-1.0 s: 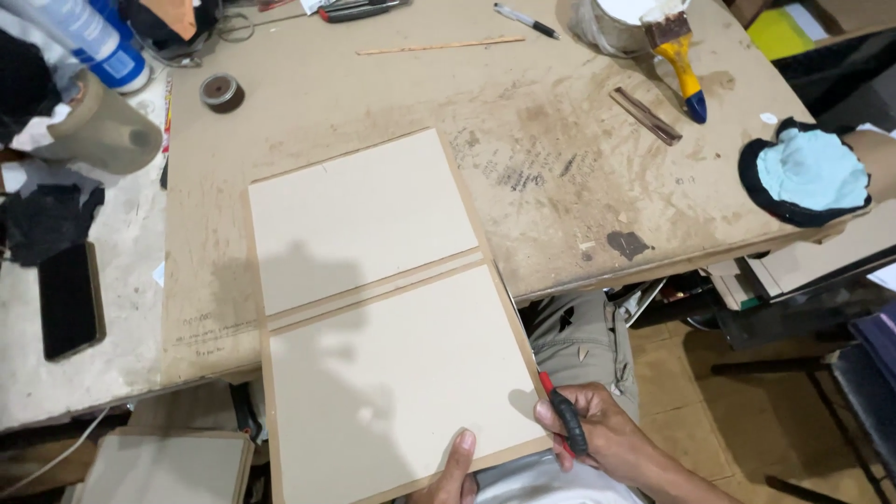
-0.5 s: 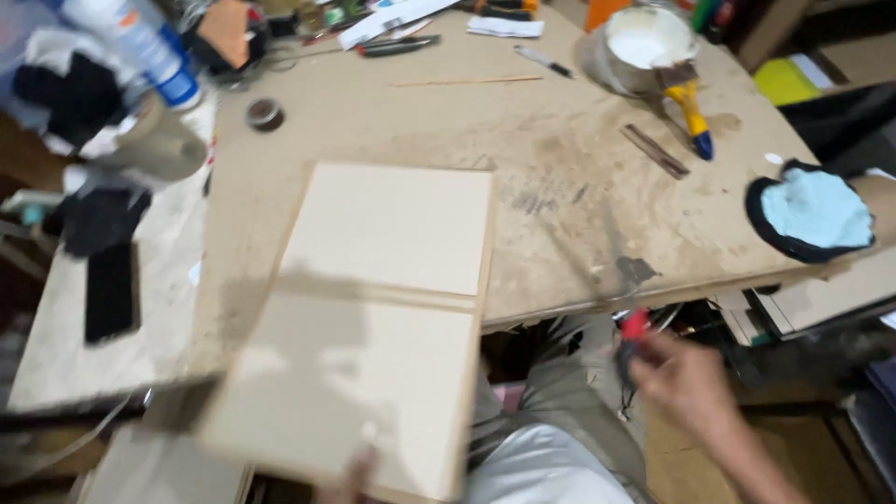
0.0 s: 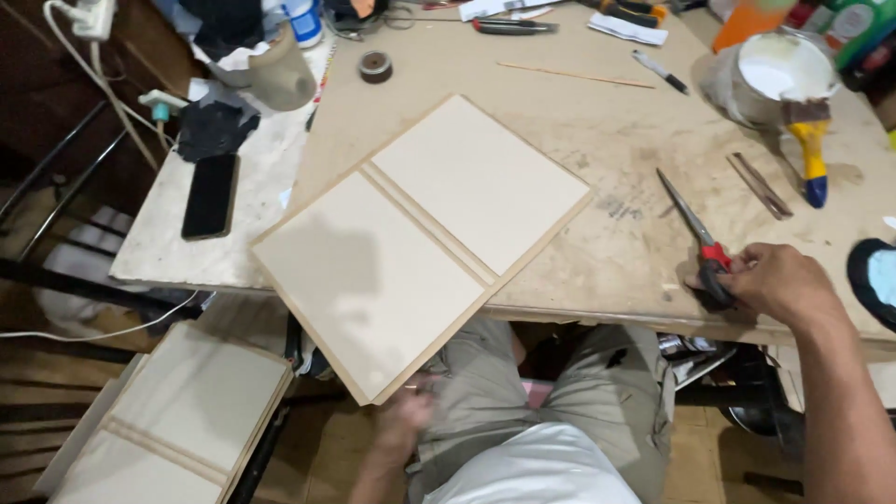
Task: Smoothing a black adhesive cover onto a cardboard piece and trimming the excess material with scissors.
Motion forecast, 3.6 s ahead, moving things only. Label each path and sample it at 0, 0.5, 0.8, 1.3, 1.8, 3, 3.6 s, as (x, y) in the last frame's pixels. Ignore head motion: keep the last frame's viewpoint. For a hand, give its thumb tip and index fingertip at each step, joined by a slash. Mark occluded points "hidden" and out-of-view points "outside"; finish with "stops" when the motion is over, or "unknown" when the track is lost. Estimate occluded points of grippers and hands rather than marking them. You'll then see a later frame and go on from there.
cardboard book cover with brown paper border: (423, 235) (423, 235) (423, 235) (423, 235) (423, 235) (416, 346) (134, 453)
red and black scissors: (708, 249) (694, 242) (698, 231) stops
left hand: (436, 403)/(420, 364) (447, 365)/(462, 352) (453, 348)/(462, 355) (473, 353)/(436, 329) (461, 375)/(431, 347) (314, 499)/(329, 472) outside
right hand: (715, 278)/(737, 286) (697, 268)/(722, 281) (706, 307)/(696, 308) (536, 373)/(544, 377) (678, 391)/(676, 374) (530, 342)/(546, 343) (265, 402)/(289, 390)

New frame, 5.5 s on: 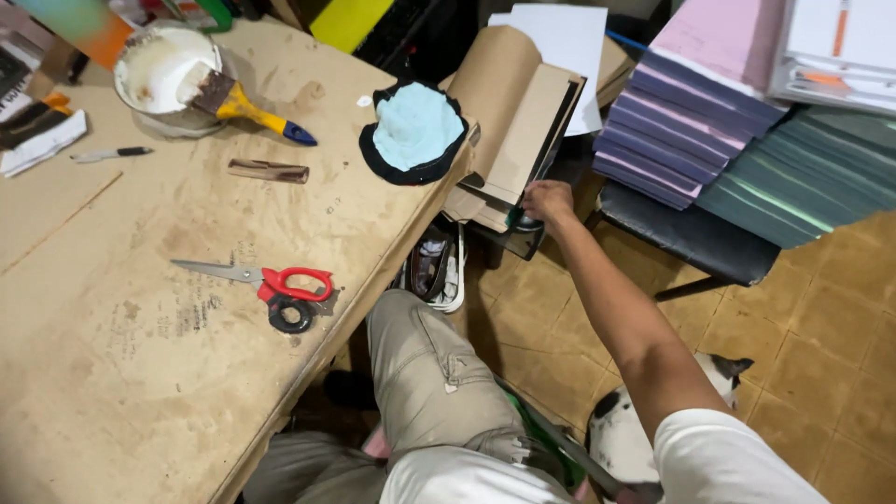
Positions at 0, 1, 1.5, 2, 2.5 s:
cardboard with black cover and curled brown backing: (515, 119) (510, 128) (520, 150) (578, 240) (491, 291)
right hand: (529, 192)/(524, 189) (509, 216)/(509, 216) (554, 212)/(554, 221) (659, 296)/(658, 276) (614, 328)/(605, 266)

